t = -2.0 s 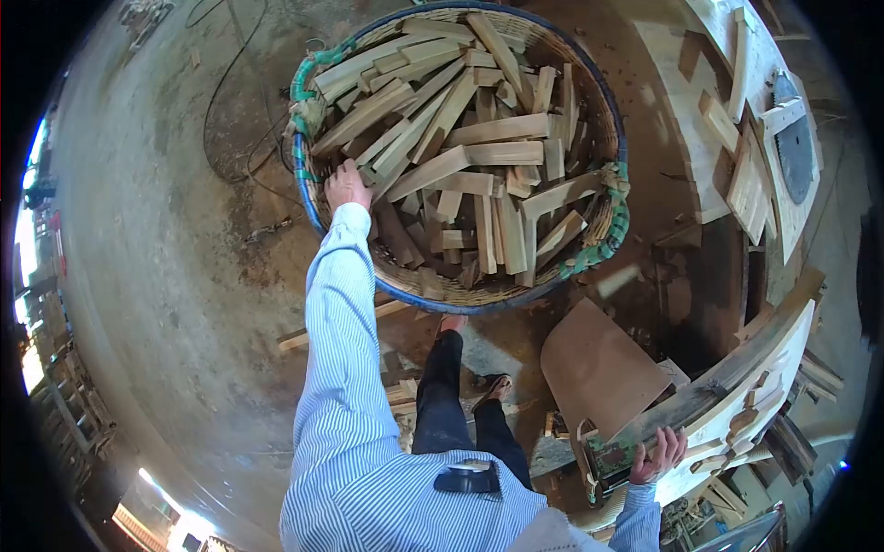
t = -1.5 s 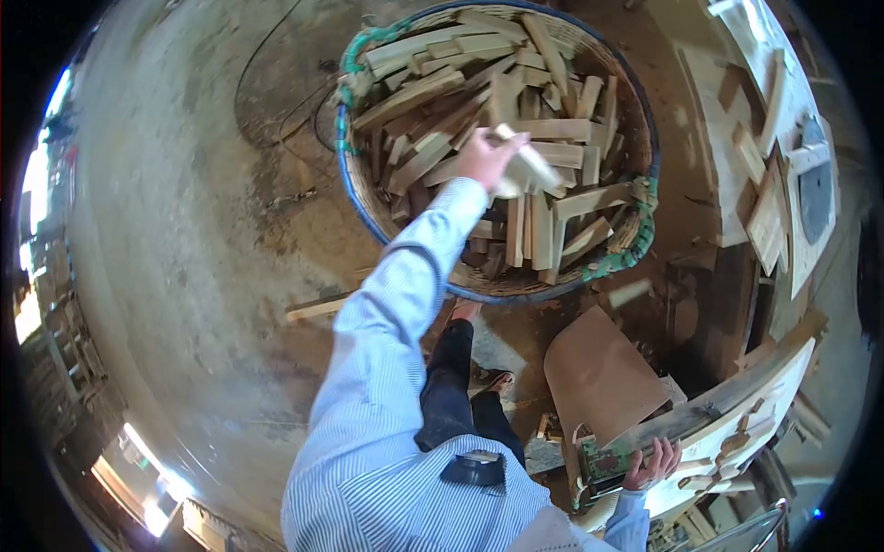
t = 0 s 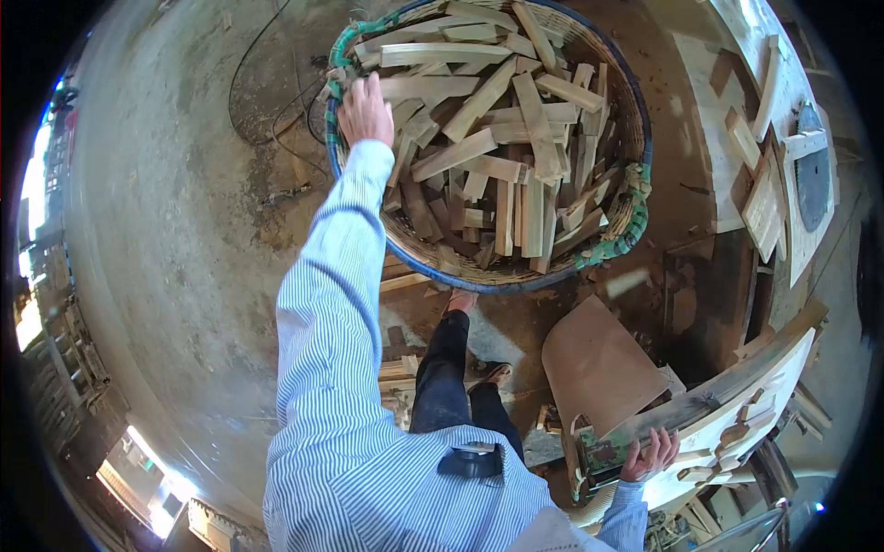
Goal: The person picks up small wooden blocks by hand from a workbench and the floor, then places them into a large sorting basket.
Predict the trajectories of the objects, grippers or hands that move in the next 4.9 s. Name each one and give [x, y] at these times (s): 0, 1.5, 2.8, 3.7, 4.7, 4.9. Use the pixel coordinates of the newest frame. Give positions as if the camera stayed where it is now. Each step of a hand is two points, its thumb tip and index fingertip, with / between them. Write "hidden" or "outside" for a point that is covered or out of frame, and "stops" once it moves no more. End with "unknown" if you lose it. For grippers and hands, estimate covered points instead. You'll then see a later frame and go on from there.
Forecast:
small dark wooden block: hidden hidden hidden [405, 201] [434, 277] [408, 338]
wide curved wooden slat: [418, 88] [408, 112] stops
left hand: [387, 103]/[373, 77] [461, 194]/[444, 176] [414, 195]/[389, 194] [432, 199]/[396, 205] [449, 280]/[437, 265] [421, 341]/[409, 328]

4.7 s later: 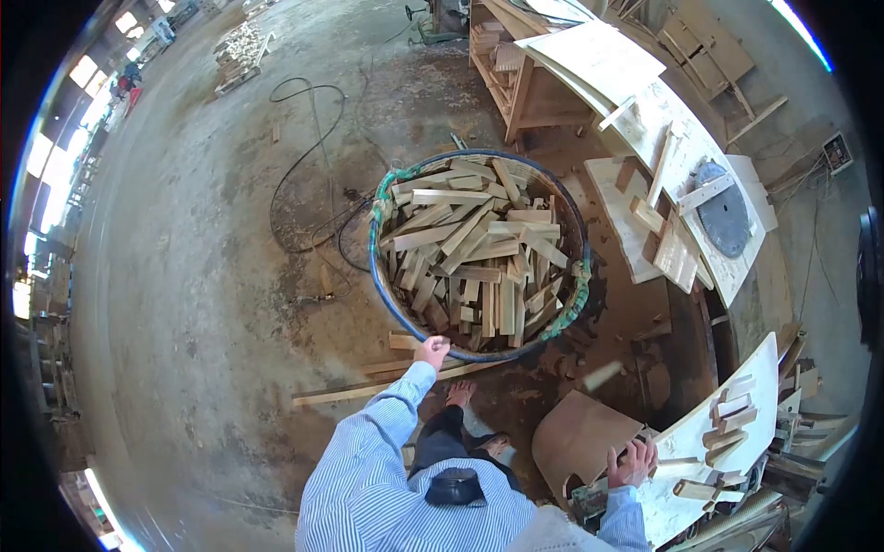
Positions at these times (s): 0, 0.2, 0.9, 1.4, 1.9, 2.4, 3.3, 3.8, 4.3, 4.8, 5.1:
small dark wooden block: [439, 345] [416, 396] [413, 469] [398, 466] [391, 457] [388, 456] [382, 435] [380, 433] [367, 463] [355, 495] hidden
left hand: [450, 345]/[441, 338] [427, 398]/[417, 391] [424, 475]/[415, 465] [415, 479]/[407, 476] [400, 460]/[393, 455] [396, 458]/[391, 453] [392, 439]/[385, 434] [390, 437]/[383, 432] [372, 474]/[369, 472] [360, 493]/[358, 493] [336, 482]/[335, 482]
right hand: [613, 452]/[629, 445] [616, 452]/[630, 446] [618, 460]/[629, 455] [613, 454]/[625, 447] [613, 456]/[644, 440] [611, 453]/[649, 444] [618, 453]/[642, 446] [616, 452]/[642, 444] [542, 446]/[559, 430] [464, 420]/[474, 398] [416, 394]/[428, 376]

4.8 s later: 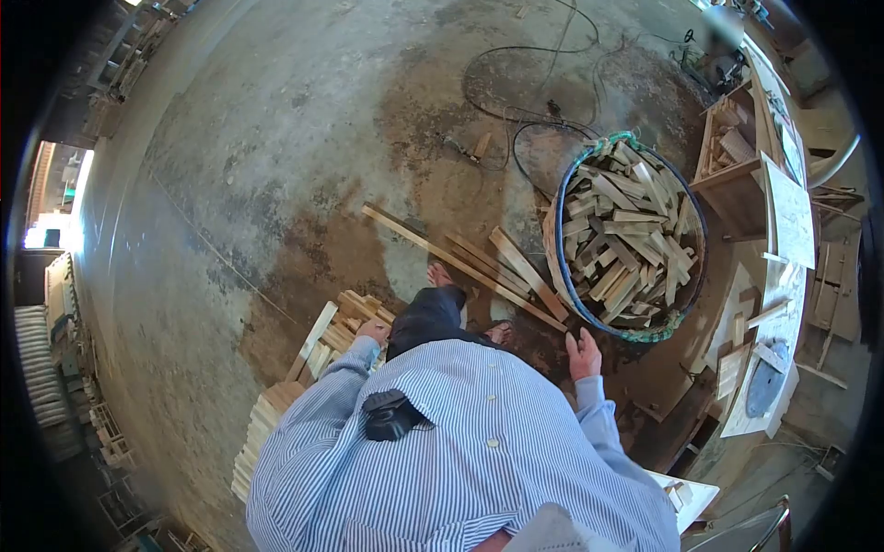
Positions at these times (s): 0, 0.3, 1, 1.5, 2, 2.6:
left hand: [390, 327]/[383, 325] [376, 301]/[370, 301] [329, 202]/[329, 205] [315, 157]/[315, 165] [301, 103]/[299, 107] [329, 15]/[327, 17]
right hand: [569, 338]/[583, 329] [558, 288]/[571, 284] [477, 195]/[482, 195] [352, 38]/[363, 38] [436, 78]/[450, 87] [420, 2]/[428, 9]

